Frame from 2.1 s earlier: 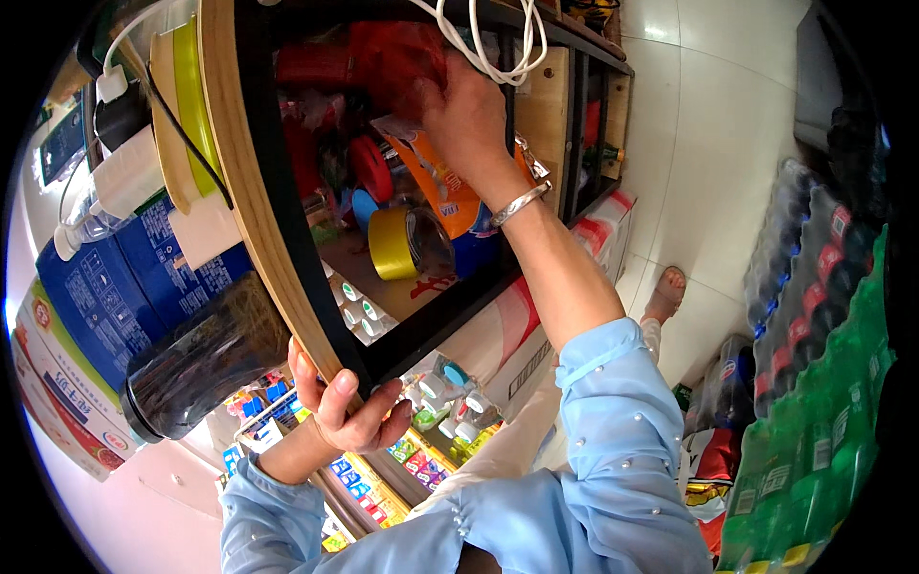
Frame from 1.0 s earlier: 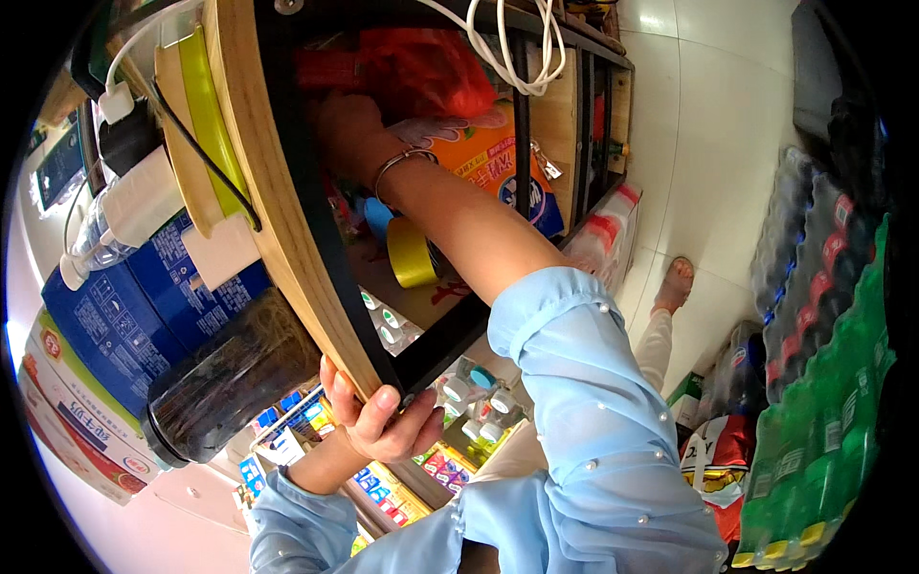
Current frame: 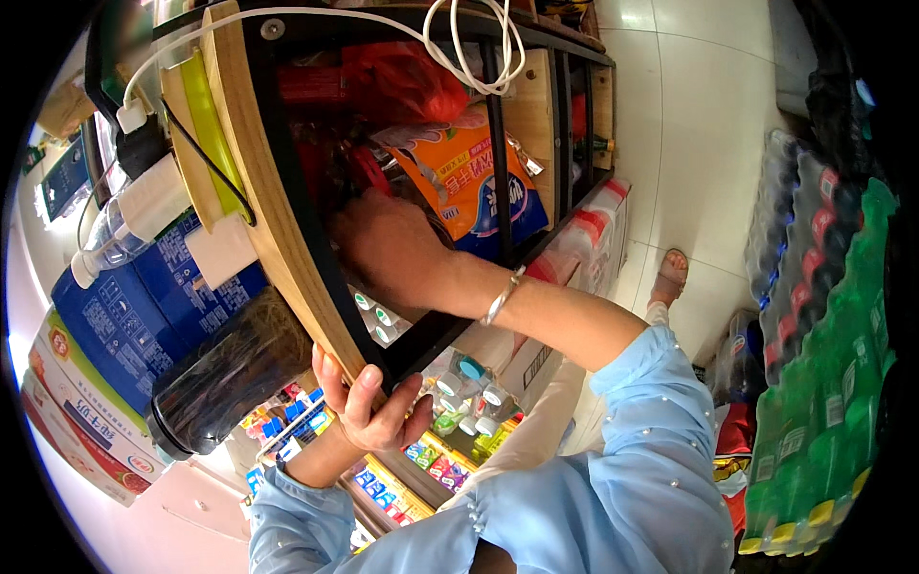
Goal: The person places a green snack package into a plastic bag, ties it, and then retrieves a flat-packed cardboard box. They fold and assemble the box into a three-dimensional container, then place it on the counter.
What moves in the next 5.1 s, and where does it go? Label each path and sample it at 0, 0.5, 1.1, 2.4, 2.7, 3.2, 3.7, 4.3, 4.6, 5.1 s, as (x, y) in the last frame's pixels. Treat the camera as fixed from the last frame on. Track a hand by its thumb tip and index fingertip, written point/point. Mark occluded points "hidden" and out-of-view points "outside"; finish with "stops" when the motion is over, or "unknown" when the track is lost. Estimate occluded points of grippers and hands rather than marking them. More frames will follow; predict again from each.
small translucent pink plastic bag: hidden (367, 234) (367, 234) (367, 234) (367, 234) (367, 234) hidden hidden hidden (454, 171)
right hand: (352, 254)/(348, 241) (371, 166)/(336, 138) (390, 178)/(347, 153) (386, 192)/(361, 160) (389, 190)/(363, 156) (347, 179)/(319, 147) (368, 194)/(354, 172) (387, 190)/(351, 158) (405, 156)/(377, 132) (489, 151)/(481, 104)

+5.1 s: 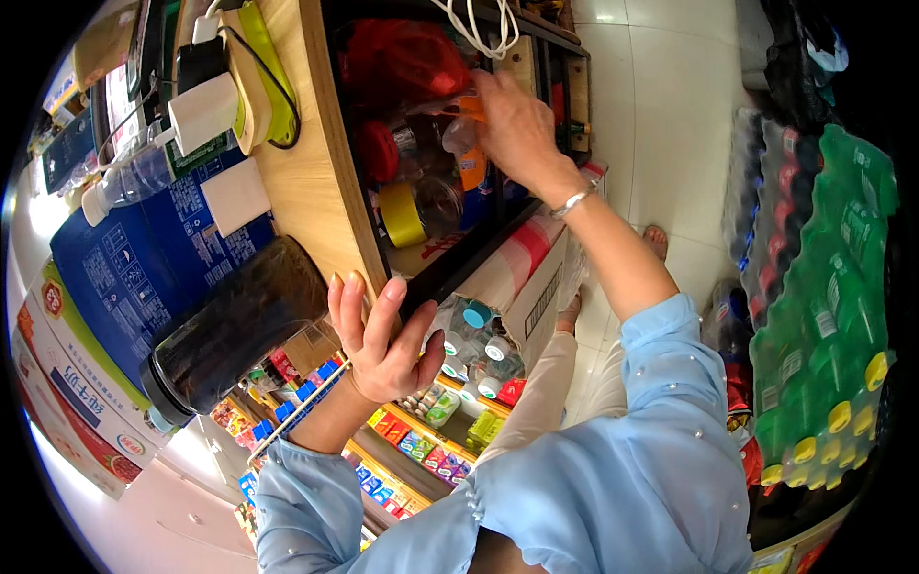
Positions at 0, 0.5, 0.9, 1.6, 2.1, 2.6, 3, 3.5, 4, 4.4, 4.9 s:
green and white cardboard box: hidden hidden hidden hidden hidden hidden hidden (225, 342) (225, 342) (220, 340) (276, 417)
pale gray plastic mailer bag: hidden hidden hidden hidden hidden hidden hidden (208, 289) (208, 289) (205, 293) (259, 398)
orange and blue packet: (468, 143) (504, 147) (487, 156) (466, 130) (465, 133) (458, 158) (458, 158) hidden hidden hidden hidden
small translucent pink plastic bag: (457, 129) (480, 109) (474, 117) (426, 110) (434, 112) (434, 112) hidden hidden hidden hidden hidden
left hand: (430, 330)/(431, 307) (433, 330)/(432, 307) (435, 328)/(435, 305) (437, 332)/(434, 307) (431, 329)/(430, 305) (433, 316)/(434, 292) (440, 306)/(444, 271) (444, 423)/(434, 406) (439, 432)/(430, 417) (394, 414)/(391, 401) (299, 431)/(294, 411)
right hand: (484, 118)/(477, 77) (525, 101)/(518, 90) (511, 105)/(504, 89) (423, 137)/(446, 113) (431, 166)/(466, 113) (535, 231)/(542, 196) (576, 377)/(578, 355) (501, 433)/(497, 423) (253, 404)/(244, 385) (225, 342)/(205, 313) (285, 445)/(284, 436)

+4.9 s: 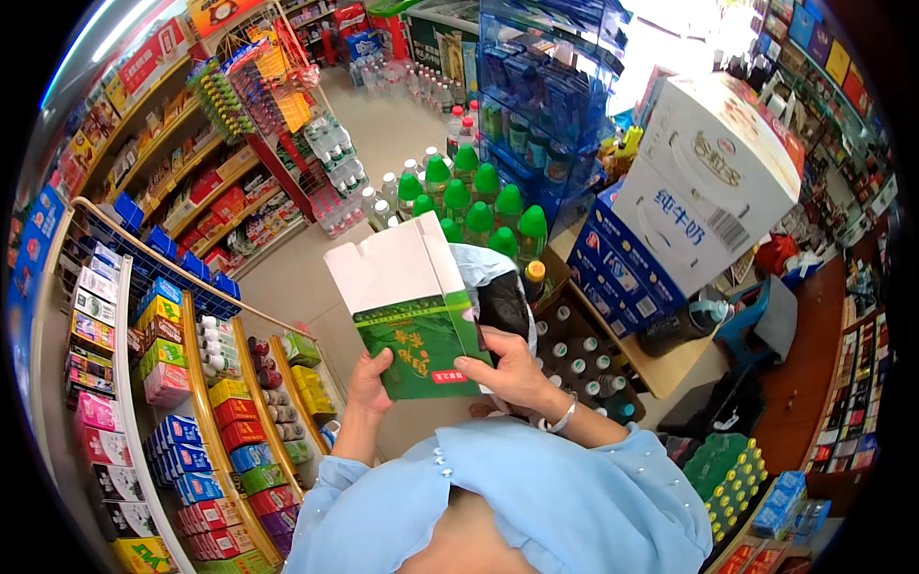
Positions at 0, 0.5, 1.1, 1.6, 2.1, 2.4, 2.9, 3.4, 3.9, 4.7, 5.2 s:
green and white cardboard box: (409, 309) (382, 397) (575, 429) (670, 428) (718, 381) (712, 359) (729, 341) (751, 336) (698, 390) (553, 518) (571, 501)
pale gray plastic mailer bag: (495, 294) (628, 355) (713, 468) (752, 461) (791, 399) (793, 396) (734, 413) (738, 407) (738, 407) hidden hidden
left hand: (389, 350)/(406, 328) (365, 425)/(379, 411) (551, 452)/(559, 438) (660, 444)/(662, 437) (703, 383)/(702, 386) (705, 367)/(702, 368) (733, 348)/(729, 351) (749, 348)/(746, 348) (672, 415)/(679, 394) (562, 536)/(544, 519) (575, 522)/(567, 509)
right hand: (464, 360)/(461, 349) (683, 410)/(688, 400) (677, 528)/(682, 520) (737, 495)/(741, 486) (807, 436)/(810, 427) (796, 426)/(801, 423) (726, 429)/(725, 433) (767, 360)/(762, 352) (722, 391)/(723, 364) (582, 533)/(552, 487) (604, 520)/(576, 500)

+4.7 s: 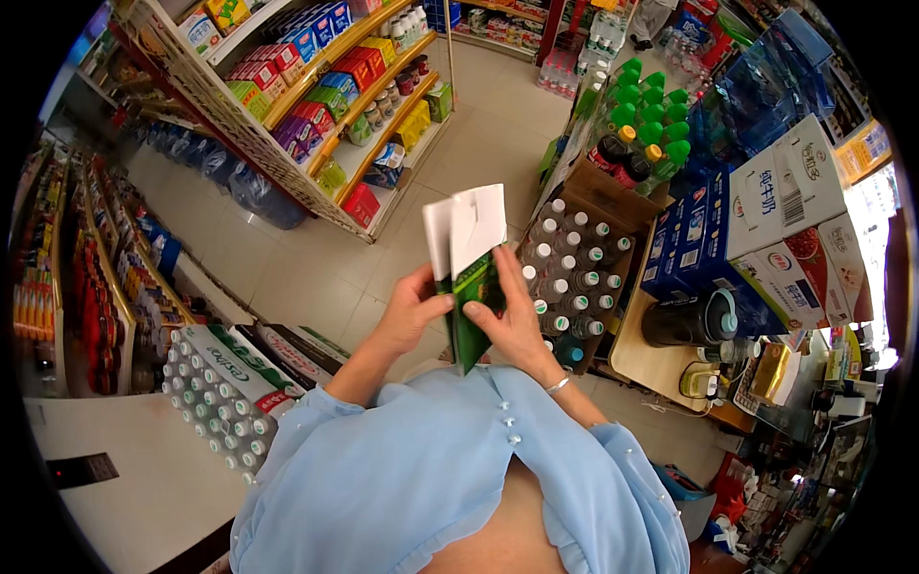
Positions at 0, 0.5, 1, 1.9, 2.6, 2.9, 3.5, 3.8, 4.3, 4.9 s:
green and white cardboard box: (467, 273) (494, 282) (476, 261) (410, 268) (396, 261) (404, 291) (388, 318) (380, 317) (386, 301) (379, 287)
left hand: (450, 294)/(460, 268) (468, 306)/(480, 287) (399, 283)/(410, 268) (288, 233)/(305, 207) (364, 254)/(350, 225) (393, 294)/(394, 275) (392, 349)/(375, 335) (376, 358)/(359, 348) (365, 352)/(353, 344) (345, 291)/(345, 289)
right hand: (463, 312)/(501, 251) (484, 338)/(504, 272) (553, 307)/(553, 275) (507, 274)/(500, 252) (459, 312)/(449, 297) (460, 348)/(455, 314) (448, 376)/(444, 283) (456, 328)/(439, 269) (474, 289)/(464, 257) (491, 267)/(473, 241)

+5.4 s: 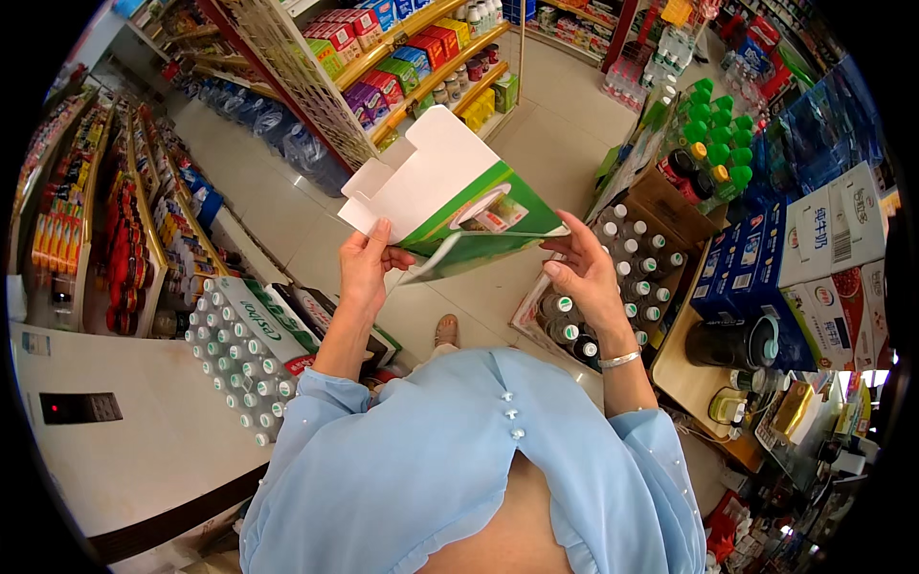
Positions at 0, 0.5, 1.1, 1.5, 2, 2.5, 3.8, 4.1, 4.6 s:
green and white cardboard box: (452, 201) (419, 183) (474, 179) (470, 182) (465, 184) (469, 198) (470, 234) (467, 239) (463, 254)
left hand: (384, 219)/(395, 225) (380, 244)/(406, 228) (411, 258)/(439, 243) (407, 257)/(438, 244) (403, 265)/(434, 251) (412, 276)/(445, 265) (398, 250)/(405, 238) (404, 259)/(409, 252) (404, 241)/(415, 239)
right hand: (552, 260)/(560, 215) (472, 290)/(521, 209) (609, 163)/(582, 161) (606, 153)/(576, 145) (557, 164)/(550, 148) (529, 176)/(539, 149) (512, 136)/(501, 147) (497, 153)/(491, 165) (483, 166)/(476, 179)

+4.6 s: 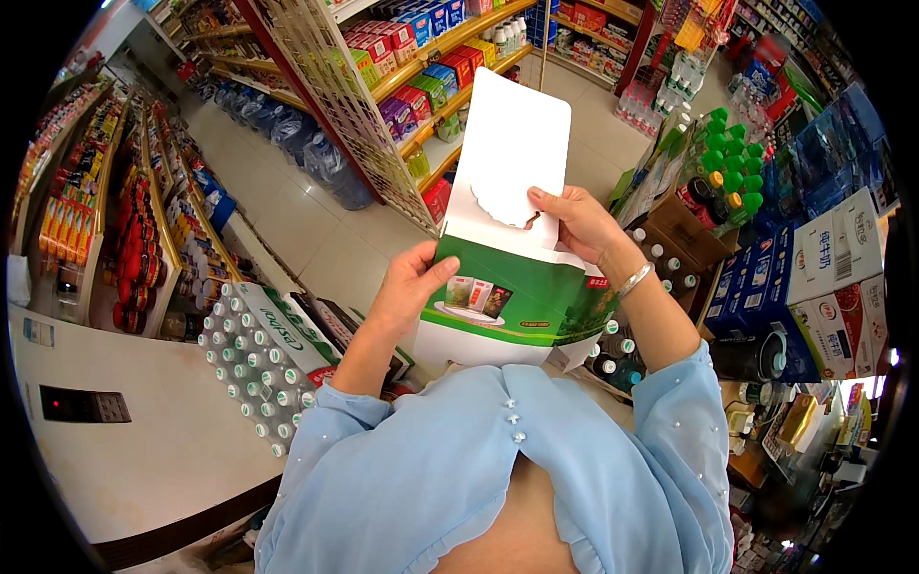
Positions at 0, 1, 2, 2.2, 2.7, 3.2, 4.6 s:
green and white cardboard box: (510, 273) (521, 252) (495, 229) (505, 234) (521, 223) (518, 231) (524, 232)
left hand: (456, 258)/(464, 256) (461, 274)/(471, 260) (423, 251)/(435, 227) (436, 264)/(449, 234) (450, 292)/(457, 265) (449, 297)/(454, 270) (459, 294)/(462, 269)
right hand: (531, 190)/(522, 201) (538, 158)/(531, 177) (608, 270)/(598, 257) (615, 274)/(608, 262) (633, 277)/(627, 261) (628, 286)/(622, 269) (632, 284)/(621, 269)

